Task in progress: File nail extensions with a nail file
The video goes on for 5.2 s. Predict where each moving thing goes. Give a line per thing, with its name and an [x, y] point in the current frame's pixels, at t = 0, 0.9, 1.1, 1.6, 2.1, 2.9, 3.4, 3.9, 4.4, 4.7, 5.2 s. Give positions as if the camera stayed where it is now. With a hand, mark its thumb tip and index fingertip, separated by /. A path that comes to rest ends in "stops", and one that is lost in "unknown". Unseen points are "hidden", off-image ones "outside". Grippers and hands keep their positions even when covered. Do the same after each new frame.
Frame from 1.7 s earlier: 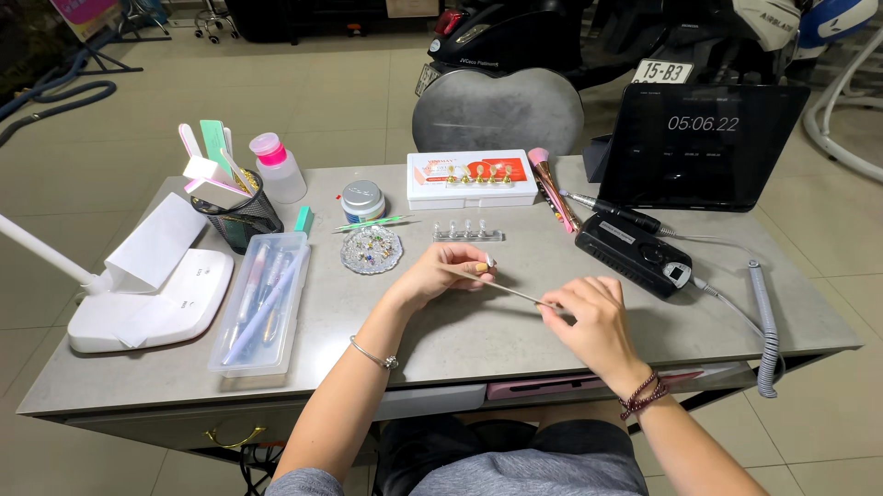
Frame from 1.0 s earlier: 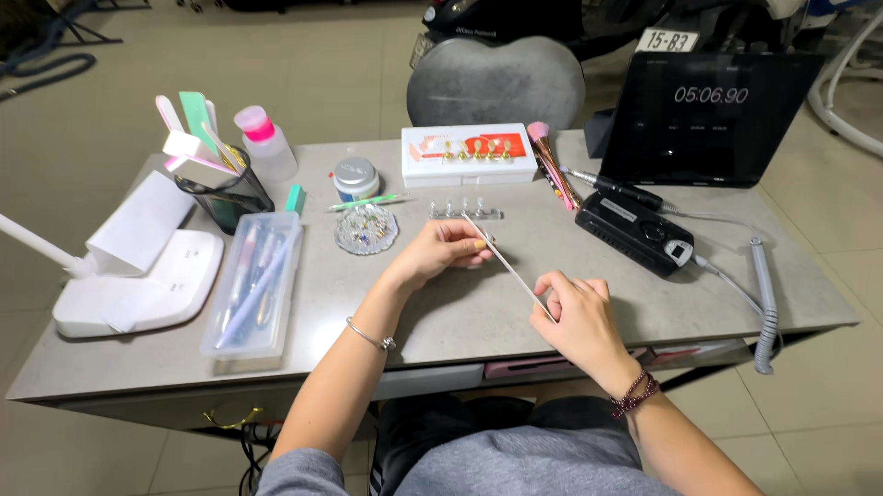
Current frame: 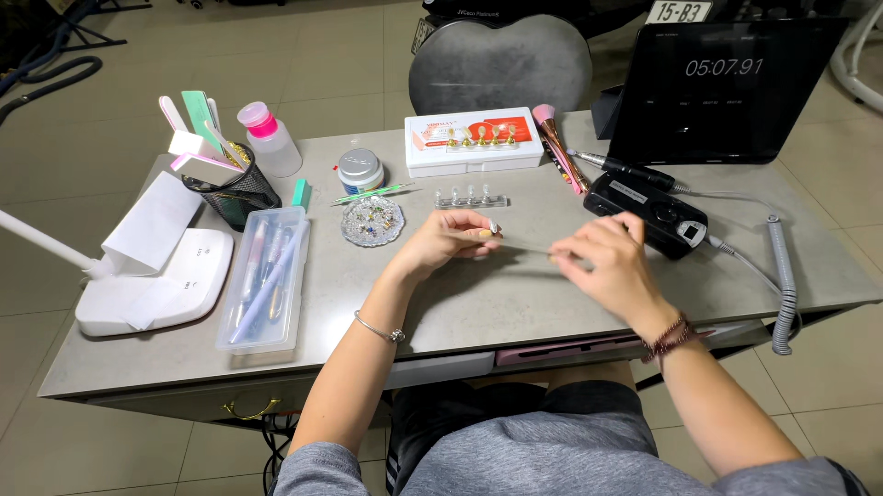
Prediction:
white OPI nail file: [510, 247] [506, 250] [522, 218] [540, 229] [503, 244] [524, 254] [548, 228] [511, 223] [520, 229] [526, 237] [492, 224]
left hand: [493, 235]/[497, 229] [500, 247]/[506, 241] [498, 243]/[504, 236] [495, 235]/[498, 228] [494, 232]/[496, 227] [496, 237]/[500, 229] [496, 240]/[502, 234] [503, 251]/[508, 245] [502, 246]/[507, 239] [499, 241]/[503, 234] [497, 236]/[499, 232]
right hand: [558, 256]/[555, 254] [523, 202]/[520, 193] [563, 172]/[564, 171] [590, 229]/[597, 225] [529, 288]/[537, 291] [560, 284]/[566, 285] [598, 219]/[603, 212] [521, 176]/[516, 174] [558, 195]/[558, 188] [574, 234]/[576, 228] [512, 269]/[508, 248]

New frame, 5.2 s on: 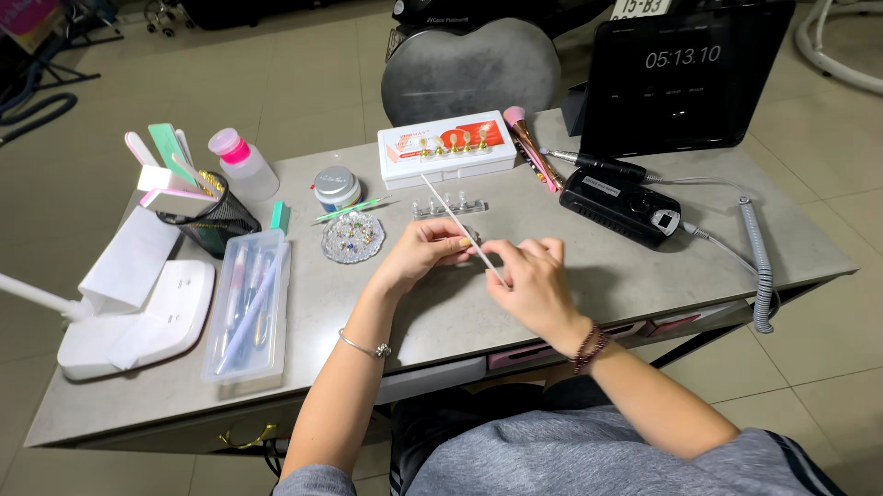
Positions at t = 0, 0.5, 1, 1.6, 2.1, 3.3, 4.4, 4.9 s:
white OPI nail file: [465, 231] [479, 247] [532, 239] [478, 248] [501, 225] [476, 241] [459, 247] [480, 248]
right hand: [489, 274]/[482, 254] [509, 286]/[503, 268] [575, 244]/[578, 240] [488, 192]/[485, 192] [544, 204]/[552, 203] [511, 279]/[512, 267] [510, 203]/[507, 203] [510, 198]/[507, 195]

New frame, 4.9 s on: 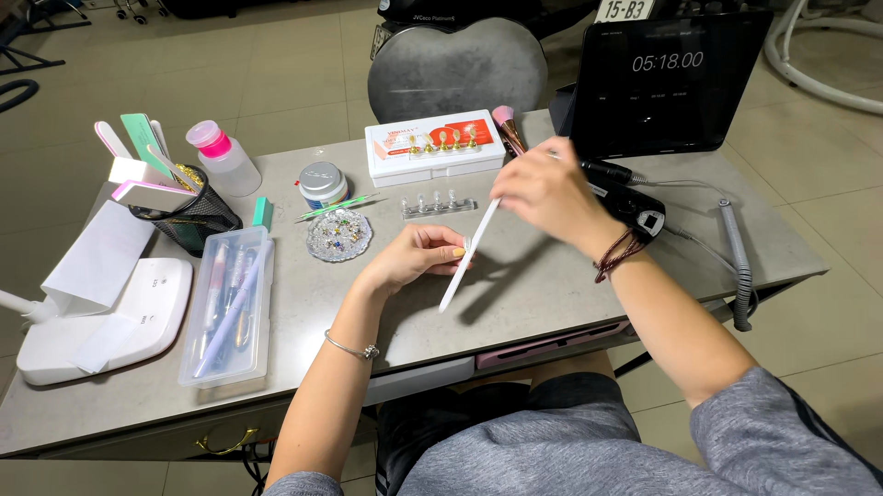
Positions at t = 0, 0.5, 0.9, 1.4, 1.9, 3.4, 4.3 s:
white OPI nail file: [472, 249] [481, 244] [459, 230] [555, 210] [451, 226] [505, 215] [497, 221]
nail tip on silver holder: [465, 249] [464, 242] [460, 232] [457, 226] [457, 230] [465, 251] [463, 241]
left hand: [466, 254]/[472, 248] [466, 246]/[469, 240] [459, 235]/[460, 230] [455, 231]/[457, 225] [456, 232]/[456, 227] [466, 254]/[470, 246] [464, 245]/[469, 240]
right hand: [502, 199]/[499, 196] [533, 228]/[533, 225] [498, 261]/[497, 259] [585, 257]/[588, 254] [490, 261]/[490, 260] [546, 176]/[545, 168] [541, 198]/[541, 190]

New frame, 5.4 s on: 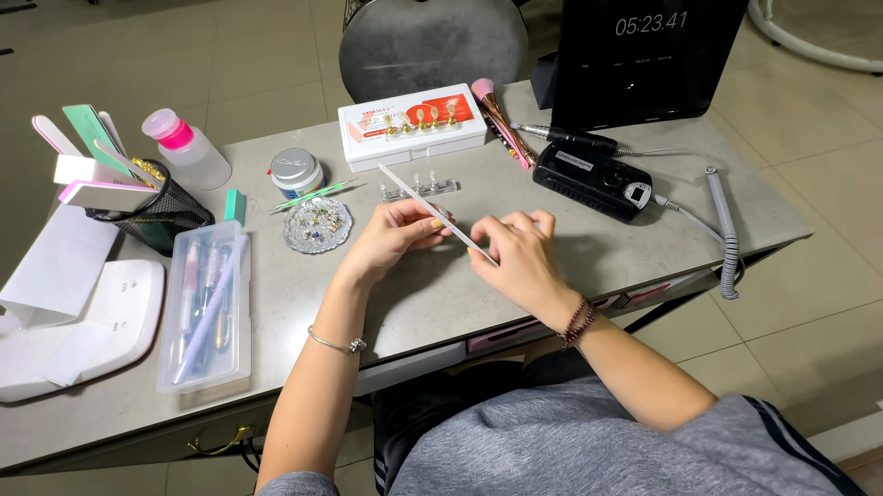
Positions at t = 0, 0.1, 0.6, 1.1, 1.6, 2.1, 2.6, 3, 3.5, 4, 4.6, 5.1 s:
white OPI nail file: [439, 216] [437, 216] [490, 191] [460, 227] [474, 213] [442, 213] [515, 155] [432, 185] [474, 120] [439, 150] [438, 157] [441, 173]
nail tip on silver holder: [444, 218] [443, 219] [447, 226] [449, 231] [448, 219] [437, 208] [432, 204] [425, 215] [410, 189] [375, 198] [391, 206] [394, 205]
left hand: [445, 221]/[445, 217] [442, 221]/[444, 217] [447, 228]/[451, 222] [446, 236]/[453, 232] [446, 225]/[451, 218] [438, 211]/[439, 208] [433, 208]/[435, 203] [435, 213]/[435, 205] [410, 188]/[408, 182] [380, 213]/[370, 181] [391, 213]/[390, 203] [392, 215]/[395, 206]
right hand: [472, 252]/[476, 244] [472, 253]/[476, 247] [530, 160]/[529, 152] [472, 166]/[465, 160] [514, 201]/[514, 198] [476, 250]/[477, 242] [512, 219]/[507, 210] [438, 228]/[431, 212] [456, 175]/[453, 154] [449, 189]/[443, 170] [455, 187]/[437, 160] [461, 198]/[441, 169]

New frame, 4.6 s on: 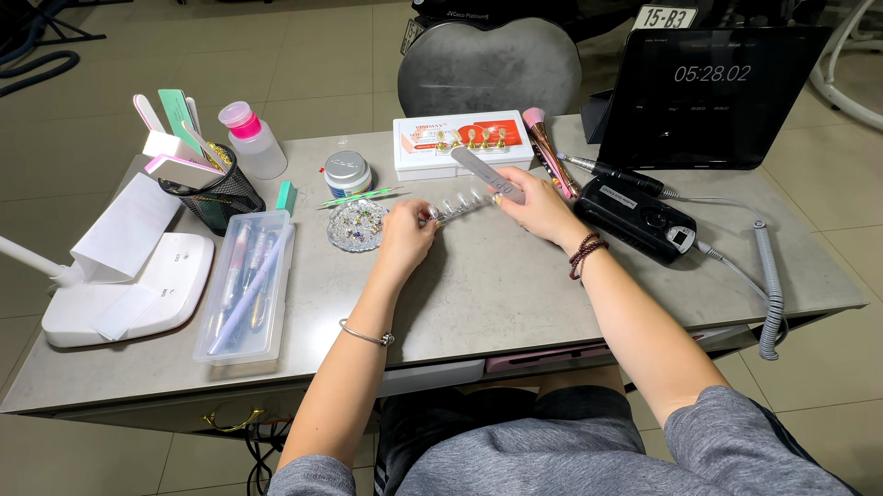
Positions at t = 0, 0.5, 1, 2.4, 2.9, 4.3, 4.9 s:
white OPI nail file: [488, 175] [487, 191] [486, 190] [484, 194] [485, 196] [487, 203] [494, 231]
clear nail stand with silver holders: [462, 209] [465, 216] [466, 216] [466, 214] [467, 212] [467, 201] [466, 227]
left hand: [433, 223]/[432, 214] [434, 225]/[438, 216] [435, 224]/[436, 217] [434, 222]/[437, 211] [435, 221]/[438, 211] [433, 216]/[437, 205] [432, 241]/[438, 229]
right hand: [501, 206]/[486, 178] [504, 217]/[488, 187] [504, 213]/[499, 205] [507, 217]/[502, 207] [506, 215]/[500, 205] [505, 208]/[499, 195] [514, 238]/[505, 226]

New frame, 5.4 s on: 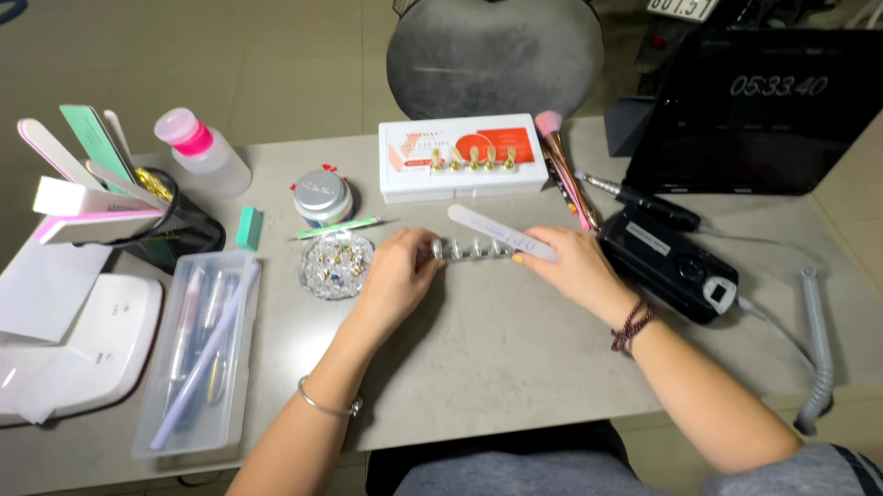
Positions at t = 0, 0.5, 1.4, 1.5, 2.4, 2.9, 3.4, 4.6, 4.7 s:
white OPI nail file: [504, 233] [508, 213] [606, 126] [617, 104] [513, 122] [514, 181] [513, 170] [530, 160] [516, 164]
nail tip on silver holder: [439, 249] [444, 247] [507, 158] [518, 128] [445, 175] [449, 215] stops
clear nail stand with silver holders: [476, 252] [481, 247] [542, 171] [554, 148] [481, 173] [484, 213] stops
clear nail stand with gold holders: [473, 165] [473, 165] [479, 163] [481, 165] [483, 250] stops
nail tip on gold holder: [436, 163] [436, 163] [443, 159] [445, 161] [444, 246] [448, 254] [448, 256] [437, 236] [435, 230]
left hand: [436, 263]/[437, 244] [440, 257]/[439, 246] [441, 177]/[431, 155] [440, 178]/[435, 163] [450, 266]/[441, 242] [449, 271]/[447, 255] [449, 268]/[447, 254] [435, 240]/[438, 229] [434, 236]/[436, 225]
right hand: [517, 258]/[517, 240] [520, 251]/[531, 247] [570, 186]/[584, 190] [582, 165]/[596, 170] [520, 170]/[528, 164] [516, 214]/[524, 210] [520, 213]/[525, 199] [551, 207]/[540, 200] [561, 206]/[539, 187]

